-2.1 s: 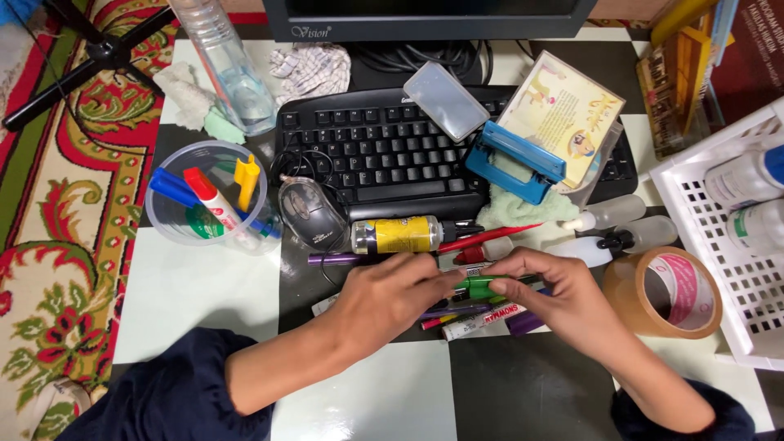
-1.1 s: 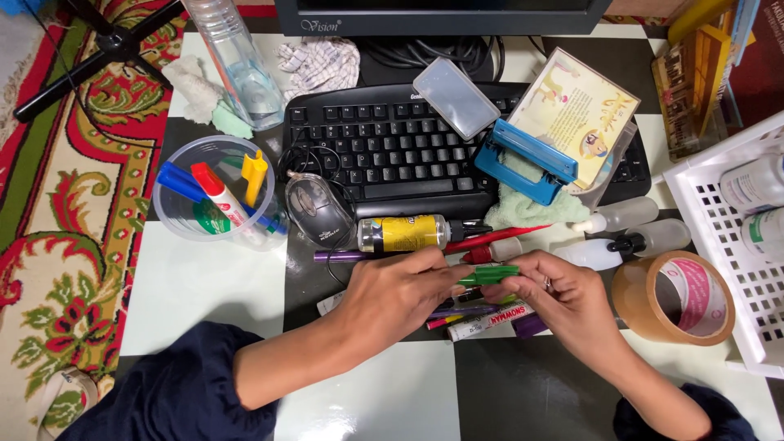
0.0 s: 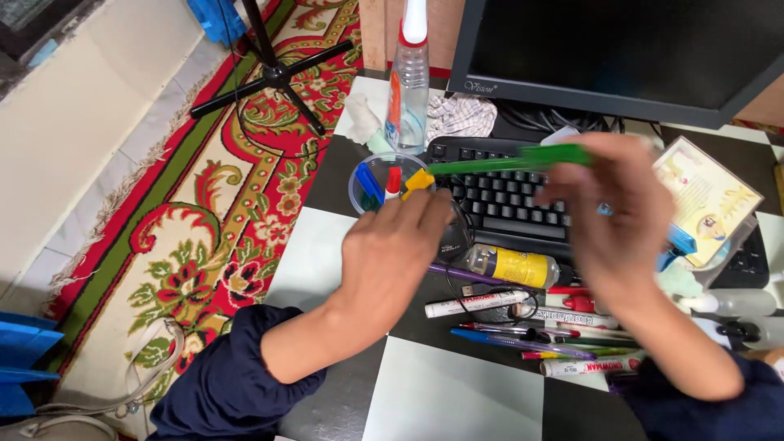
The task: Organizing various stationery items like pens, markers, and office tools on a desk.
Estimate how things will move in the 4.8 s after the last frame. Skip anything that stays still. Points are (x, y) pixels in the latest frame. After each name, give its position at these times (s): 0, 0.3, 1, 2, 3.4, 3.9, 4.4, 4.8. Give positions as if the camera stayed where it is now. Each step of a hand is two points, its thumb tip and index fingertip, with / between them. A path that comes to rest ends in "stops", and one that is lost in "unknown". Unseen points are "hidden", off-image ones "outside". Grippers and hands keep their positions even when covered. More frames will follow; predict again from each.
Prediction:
green marker: (508, 160) (436, 172) (432, 195) stops
purple marker cap: (637, 379) (637, 379) (637, 379) (631, 371) (707, 292) (724, 286) (681, 298) (642, 310)
left hand: (443, 219)/(442, 198) (403, 214)/(410, 201) (505, 303)/(510, 300) (539, 325)/(546, 317) (544, 327)/(544, 311) (547, 346)/(563, 318) (535, 294)/(543, 257) (526, 281)/(529, 246)
right hand: (571, 164)/(570, 152) (455, 179)/(454, 153) (606, 272)/(591, 258) (650, 384)/(652, 357) (707, 316)/(723, 302) (720, 305)/(737, 294) (686, 316)/(692, 298) (647, 329)/(651, 307)

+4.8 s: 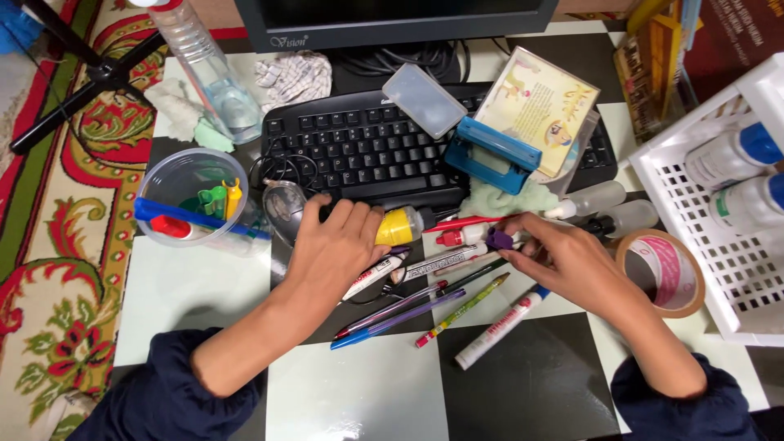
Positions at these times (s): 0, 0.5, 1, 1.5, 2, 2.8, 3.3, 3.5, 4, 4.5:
purple marker cap: (499, 239) (500, 239) (497, 241) (493, 238) (468, 245) (472, 250) (468, 258) (469, 255) (468, 251) (455, 260)
purple marker: (331, 255) (331, 255) (331, 255) (331, 255) (352, 262) (390, 267) (391, 265) (393, 262) (408, 258) (407, 272)
yellow-labeled glue bottle with black nozzle: (390, 227) (379, 201) (396, 228) stops
left hand: (384, 248)/(374, 211) (381, 226)/(360, 186) (387, 251)/(377, 217) (332, 270)/(335, 264) (336, 272)/(336, 263) (367, 281)/(370, 260) (351, 278)/(369, 256) (346, 277)/(372, 252) (370, 281)/(376, 256) (373, 287)/(381, 263)
right hand: (506, 257)/(508, 232) (505, 256)/(509, 231) (502, 257)/(507, 234) (498, 258)/(501, 232) (474, 263)/(481, 237) (483, 262)/(482, 237) (477, 273)/(473, 248) (478, 275)/(472, 246) (481, 264)/(468, 246) (458, 272)/(454, 276)

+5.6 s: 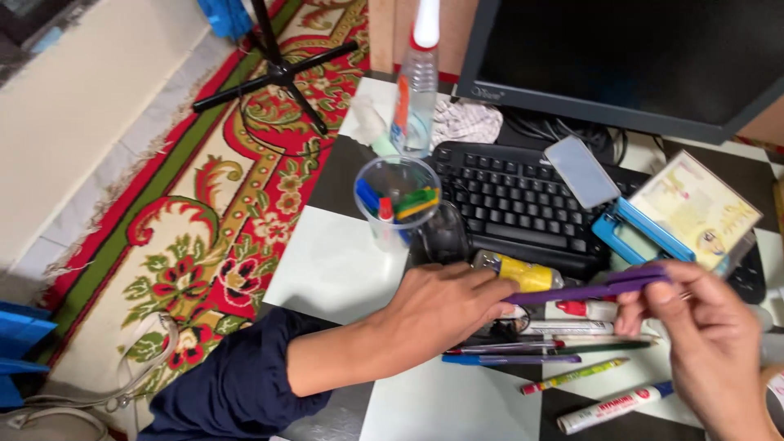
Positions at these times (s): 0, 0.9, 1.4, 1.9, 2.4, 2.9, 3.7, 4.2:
purple marker cap: (637, 278) (431, 169) (427, 174) (423, 179) stops
purple marker: (578, 292) (418, 175) (418, 180) stops
white marker with blue cap: (615, 407) (615, 407) (615, 407) (615, 407) (615, 407) (615, 407) outside (656, 369)
slim red pen: (646, 290) (646, 290) (646, 290) (646, 290) (618, 294) (620, 296) (617, 298) (605, 298)
left hand: (510, 315)/(511, 290) (400, 193)/(397, 170) (424, 212)/(429, 183) (501, 295)/(525, 279) (520, 298)/(544, 281) (540, 314)/(550, 298) outside (574, 363)/(587, 347)
right hand: (654, 288)/(635, 277) (424, 184)/(424, 161) (482, 197)/(467, 182) (641, 279)/(627, 266) (646, 323)/(645, 308) (647, 311)/(656, 295) (662, 315)/(667, 301) (692, 316)/(700, 301)

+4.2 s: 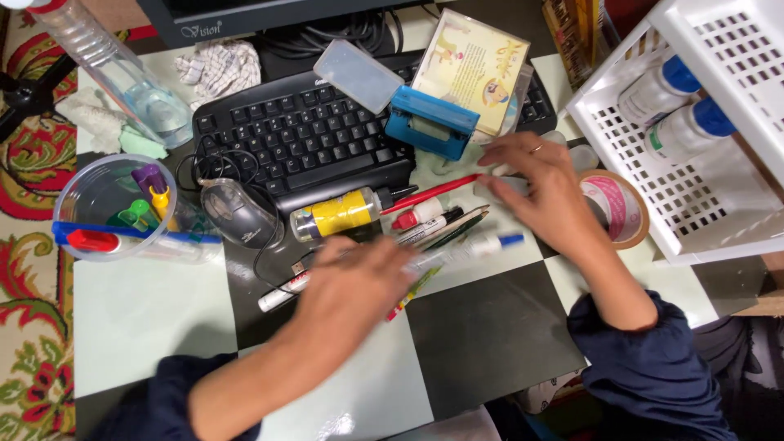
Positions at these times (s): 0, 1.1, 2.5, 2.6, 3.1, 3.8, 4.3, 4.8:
white marker with blue cap: (466, 251) (351, 227) (258, 148) (201, 136) (114, 181) (92, 192) stops
left hand: (401, 284)/(407, 262) (293, 270)/(292, 248) (74, 292)/(30, 249) (6, 276)/outside (19, 240)/(3, 207) (134, 305)/(114, 282) (346, 284)/(348, 264) (352, 283)/(345, 246)
right hand: (484, 181)/(485, 163) (409, 262)/(389, 247) (257, 142)/(244, 116) (165, 141)/(162, 112) (15, 224)/outside (182, 177)/(164, 166) (448, 143)/(443, 134) (457, 166)/(453, 157)

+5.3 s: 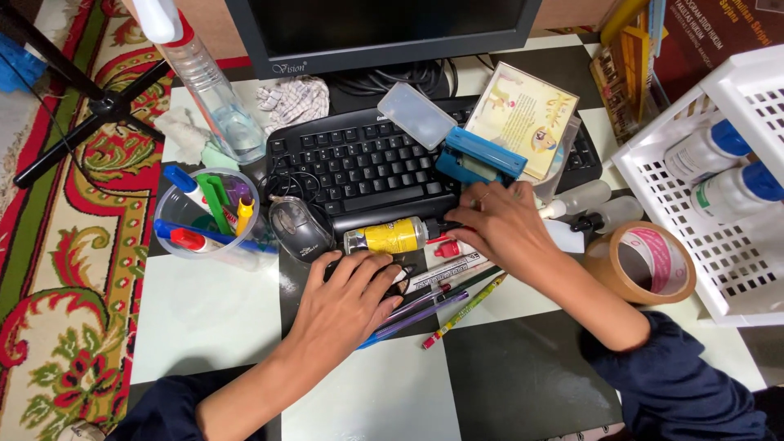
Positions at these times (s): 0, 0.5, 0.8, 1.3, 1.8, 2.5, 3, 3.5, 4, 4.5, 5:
yellow-labeled glue bottle with black nozzle: (391, 236) (424, 231) (455, 224) (584, 200) outside outside outside outside stops
left hand: (397, 302)/(393, 268) (412, 281)/(411, 234) (464, 251)/(462, 194) (594, 228)/(601, 160) outside outside outside outside (602, 164)/(605, 137) (477, 226)/(484, 207) (462, 266)/(469, 238)
right hand: (451, 236)/(451, 217) (492, 214)/(479, 205) (521, 204)/(508, 191) (583, 217)/(607, 171) outside outside outside outside (694, 82)/(703, 56) (535, 183)/(520, 167) (604, 189)/(588, 178)

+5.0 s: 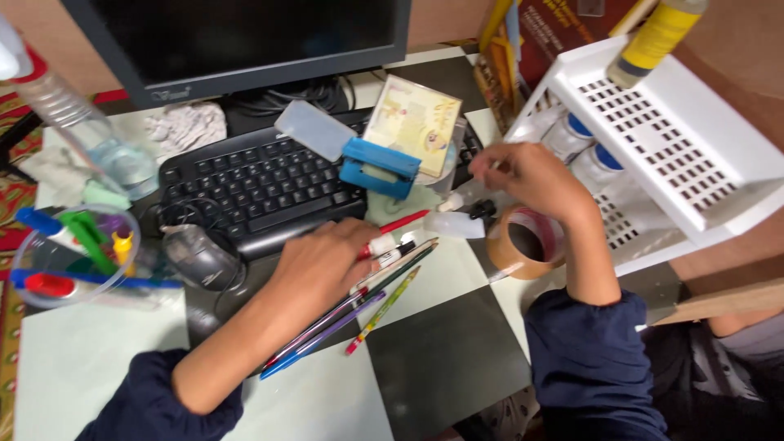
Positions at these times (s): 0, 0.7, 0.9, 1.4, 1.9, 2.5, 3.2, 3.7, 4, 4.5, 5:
purple ballpoint pen with blue cap: (323, 334) (323, 334) (323, 334) (323, 334) (323, 334) (323, 334) (319, 344) (324, 335) (345, 313) (354, 281) (256, 302)
yellow-green pencil with red eraser: (383, 310) (383, 310) (383, 310) (383, 310) (383, 310) (383, 310) (374, 293) (367, 291) (356, 291) stops
left hand: (375, 265)/(377, 238) (363, 263)/(374, 247) (335, 243)/(348, 228) (308, 252)/(312, 227) (300, 263)/(305, 235) (300, 294)/(312, 275) (308, 369)/(293, 350) (296, 358)/(285, 343) (301, 343)/(293, 325) (278, 339)/(282, 329) (141, 349)/(146, 320)
right hand: (487, 176)/(474, 168) (479, 207)/(484, 196) (461, 192)/(457, 187) (377, 265)/(369, 249) (379, 269)/(383, 258) (409, 262)/(397, 254) (391, 294)/(384, 282) (382, 296)/(373, 281) (377, 309)/(365, 300) (392, 257)/(383, 259) (333, 302)/(326, 291)

